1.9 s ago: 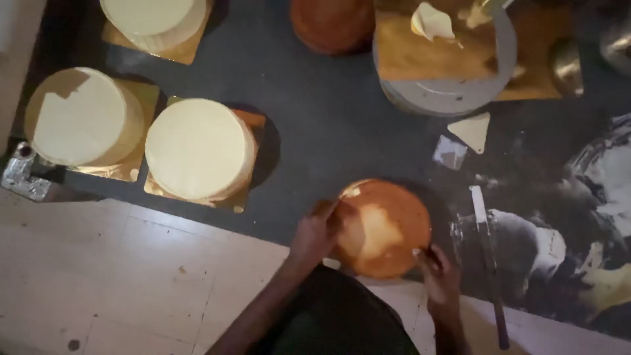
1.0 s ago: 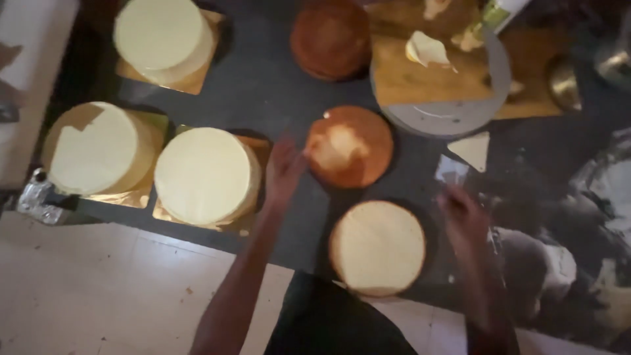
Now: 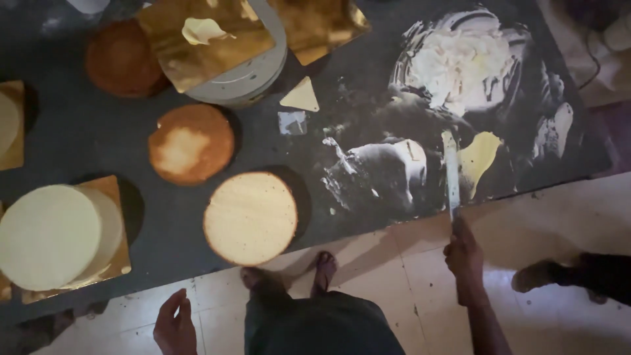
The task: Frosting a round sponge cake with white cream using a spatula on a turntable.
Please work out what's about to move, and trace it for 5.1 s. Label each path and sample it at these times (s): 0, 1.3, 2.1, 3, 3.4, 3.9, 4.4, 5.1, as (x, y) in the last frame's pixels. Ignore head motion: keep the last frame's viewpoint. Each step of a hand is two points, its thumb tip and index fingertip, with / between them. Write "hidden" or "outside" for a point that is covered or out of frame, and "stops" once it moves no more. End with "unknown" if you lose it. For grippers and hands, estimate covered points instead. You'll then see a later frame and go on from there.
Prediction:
long metal icing spatula: (455, 197) (324, 257) (262, 236) (272, 276) (302, 273) (327, 223) (443, 132) (312, 240)
left hand: (186, 302)/(181, 293) (255, 264)/(256, 257) (203, 277)/(228, 261) (190, 262)/(225, 245) (196, 261)/(224, 247) (194, 261)/(224, 247) (169, 316)/(193, 299) (186, 300)/(206, 288)
right hand: (457, 235)/(454, 233) (357, 296)/(354, 276) (313, 272)/(306, 258) (322, 307)/(311, 293) (338, 307)/(335, 304) (362, 268)/(358, 260) (458, 168)/(450, 144) (351, 253)/(341, 233)

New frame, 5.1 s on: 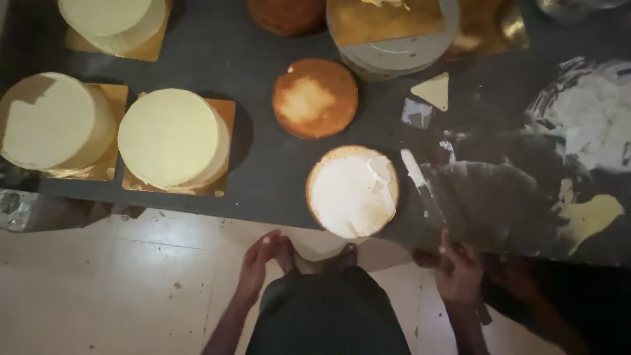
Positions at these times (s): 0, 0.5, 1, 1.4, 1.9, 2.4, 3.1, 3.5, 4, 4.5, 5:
long metal icing spatula: (440, 225) (354, 253) (390, 273) (385, 264) (384, 266) (403, 286) (404, 250) (378, 212) (412, 228) (366, 225) (360, 279)
left hand: (268, 239)/(279, 234) (221, 316)/(225, 313) (209, 287)/(219, 278) (226, 292)/(226, 284) (228, 293)/(231, 288) (229, 286)/(229, 281) (229, 282)/(230, 275) (227, 288)/(229, 283) (223, 294)/(224, 286) (227, 286)/(230, 279) (225, 301)/(225, 297)
right hand: (446, 250)/(445, 229) (373, 291)/(365, 266) (410, 319)/(407, 310) (395, 305)/(394, 287) (394, 309)/(392, 303) (403, 312)/(401, 295) (397, 290)/(392, 287) (384, 247)/(378, 220) (414, 270)/(414, 241) (369, 268)/(365, 243) (371, 319)/(371, 301)

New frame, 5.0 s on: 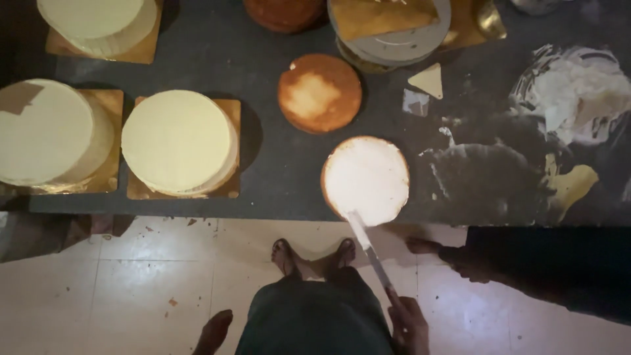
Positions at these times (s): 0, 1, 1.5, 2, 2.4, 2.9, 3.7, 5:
browned top sponge layer: (319, 93) (319, 93) (319, 93) (319, 93) (319, 90) (362, 167) (360, 179) (362, 175)
long metal icing spatula: (378, 268) (420, 236) (464, 200) (473, 163) stops
left hand: (233, 310)/(233, 307) (234, 302)/(233, 298) (259, 275)/(259, 268) (280, 115)/(275, 114) (289, 101)/(291, 108) (327, 185)/(328, 183) (305, 193)/(306, 185) (384, 183)/(378, 153)
right hand: (395, 305)/(394, 288) (439, 277)/(433, 259) (470, 239)/(471, 230) (368, 119)/(377, 107) (354, 98)/(353, 97) (403, 184)/(403, 170) (346, 207)/(344, 176) (433, 221)/(441, 203)

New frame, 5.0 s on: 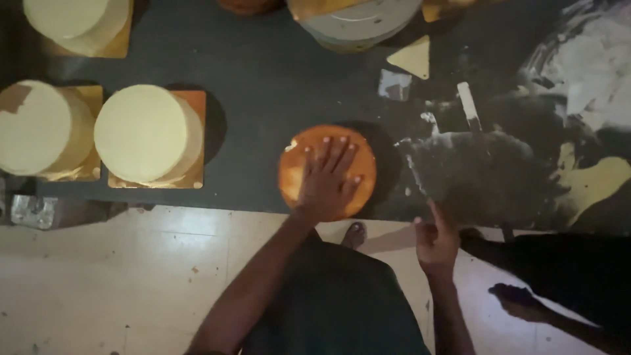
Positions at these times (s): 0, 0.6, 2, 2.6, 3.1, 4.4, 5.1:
browned top sponge layer: (327, 173) (322, 169) (332, 170) (319, 166) (341, 189) (327, 166) (313, 158)
left hand: (358, 178)/(352, 145) (352, 171)/(347, 139) (323, 228)/(320, 194) (276, 192)/(254, 176) (292, 203)/(285, 182) (347, 153)/(340, 122) (355, 151)/(355, 124)
right hand: (417, 219)/(429, 199) (417, 225)/(426, 206) (351, 227)/(338, 192) (326, 180)/(327, 152) (351, 176)/(359, 147) (423, 200)/(434, 184) (347, 216)/(355, 185)

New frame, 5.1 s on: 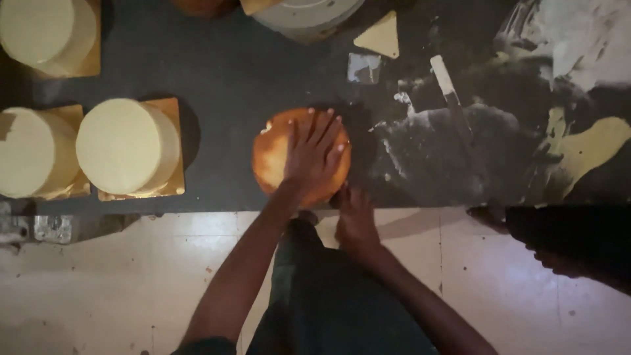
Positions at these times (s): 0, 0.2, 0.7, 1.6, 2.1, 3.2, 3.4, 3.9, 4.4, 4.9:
browned top sponge layer: (301, 157) (301, 155) (325, 153) (327, 155) (327, 155) (226, 52) stops
round grey cake turntable: (306, 10) (306, 10) (306, 10) (306, 10) (306, 10) (306, 10) (306, 10) outside outside outside
square gold cake board with cream dab: (258, 4) (258, 4) (258, 4) (258, 4) (258, 4) (258, 4) (258, 4) outside outside outside
left hand: (339, 146)/(337, 118) (339, 143)/(336, 115) (246, 194)/(241, 168) (251, 304)/(255, 299) (260, 246)/(256, 224) (185, 47)/(176, 52) (235, 38)/(228, 28) (288, 13)/(289, 10) (215, 57)/(205, 46) (269, 11)/outside
right hand: (343, 213)/(346, 181) (318, 239)/(324, 204) (335, 197)/(318, 168) (302, 260)/(291, 248) (353, 293)/(345, 288) (252, 87)/(267, 57) (287, 119)/(298, 90) (415, 184)/(421, 166) (435, 167)/(438, 148) outside

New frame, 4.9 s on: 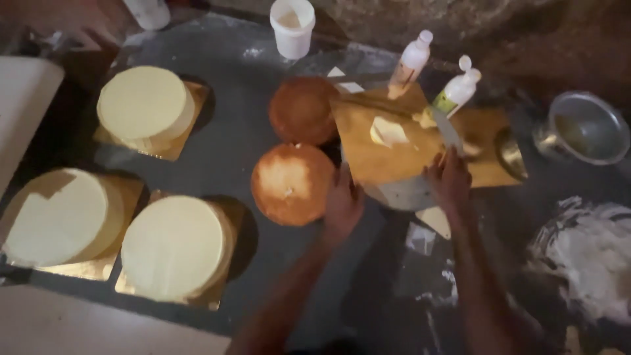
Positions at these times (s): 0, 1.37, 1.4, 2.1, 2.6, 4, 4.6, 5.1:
browned top sponge layer: (294, 183) (294, 183) (294, 183) (288, 182) (287, 179) (396, 280) stops
round grey cake turntable: (402, 155) (406, 247) (405, 257) (397, 284) stops
square gold cake board with cream dab: (391, 134) (398, 242) (397, 251) (389, 275) stops
left hand: (358, 185)/(346, 162) (354, 277)/(351, 268) (352, 287)/(347, 280) (259, 207)/(238, 202) (248, 189)/(254, 189) (374, 264)/(369, 229) (381, 262)/(377, 227) (385, 274)/(382, 238)
right hand: (429, 164)/(448, 147) (460, 299)/(451, 292) (460, 310)/(449, 303) (327, 164)/(339, 155) (308, 160)/(309, 164) (405, 287)/(421, 252) (454, 282)/(456, 252) (403, 287)/(417, 249)

